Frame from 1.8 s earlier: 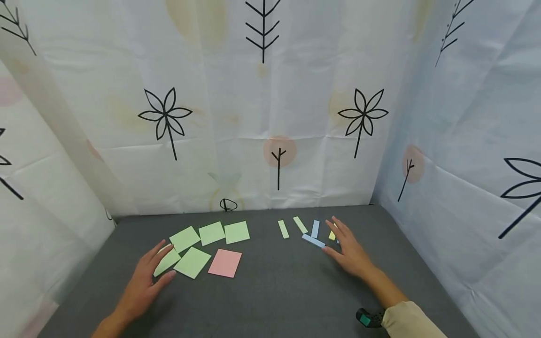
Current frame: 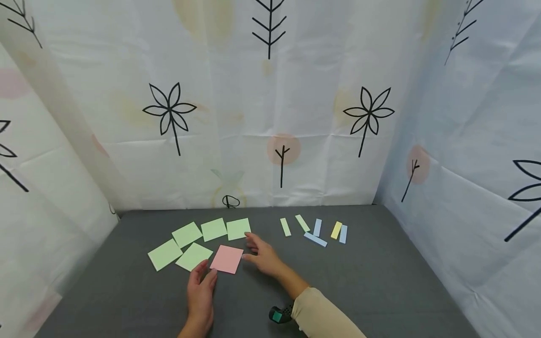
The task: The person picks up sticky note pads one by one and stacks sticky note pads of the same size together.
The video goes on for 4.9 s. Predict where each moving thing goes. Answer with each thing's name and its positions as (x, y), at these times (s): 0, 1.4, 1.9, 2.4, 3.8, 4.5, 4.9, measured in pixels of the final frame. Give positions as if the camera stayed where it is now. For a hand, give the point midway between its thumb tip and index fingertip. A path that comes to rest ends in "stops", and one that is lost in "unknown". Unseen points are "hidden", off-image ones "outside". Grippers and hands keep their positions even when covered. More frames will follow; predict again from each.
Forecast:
pink square sticky note pad: (227, 259) (239, 258) (244, 257) (248, 256) stops
left hand: (205, 266) (224, 255) (233, 251) (236, 250) (238, 254) (241, 258) (237, 256)
right hand: (241, 246) (249, 261) (253, 262) (257, 260) (263, 256) (255, 263) (256, 263)

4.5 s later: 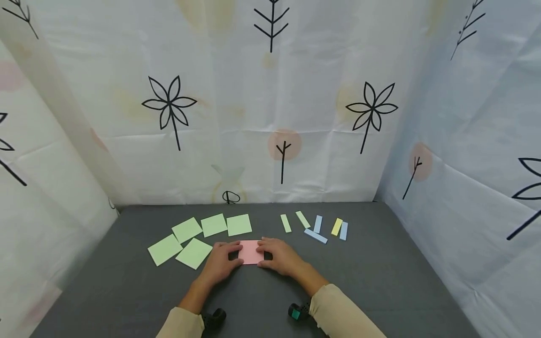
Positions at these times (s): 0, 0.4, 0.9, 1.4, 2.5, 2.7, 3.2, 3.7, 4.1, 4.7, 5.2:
left hand: (241, 255) (237, 253) (234, 251) (233, 251) (239, 253) (239, 253) (237, 244) (231, 231) stops

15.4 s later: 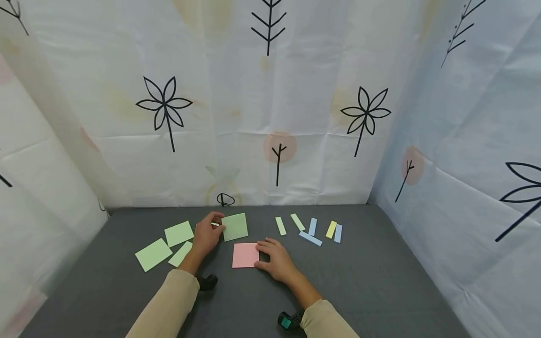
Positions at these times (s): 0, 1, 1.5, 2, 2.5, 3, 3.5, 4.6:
pink square sticky note pad: (246, 255) (253, 256) (255, 257) (258, 257) (247, 267) hidden hidden hidden
light green square sticky note pad: (235, 226) (237, 251) (240, 251) (244, 253) (246, 253) (246, 253) (246, 254) hidden
left hand: (222, 222) (224, 244) (228, 251) (233, 253) (235, 254) (235, 255) (235, 255) (229, 248)

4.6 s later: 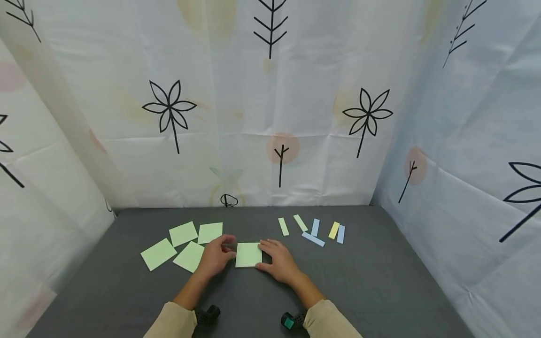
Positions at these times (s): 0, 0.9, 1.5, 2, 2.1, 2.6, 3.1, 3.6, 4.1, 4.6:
light green square sticky note pad: (211, 232) (213, 231) (226, 233) stops
left hand: (232, 248) (215, 238) (222, 241) (222, 244) (222, 244) (220, 242) (220, 240) (217, 240) (218, 244) (219, 245)

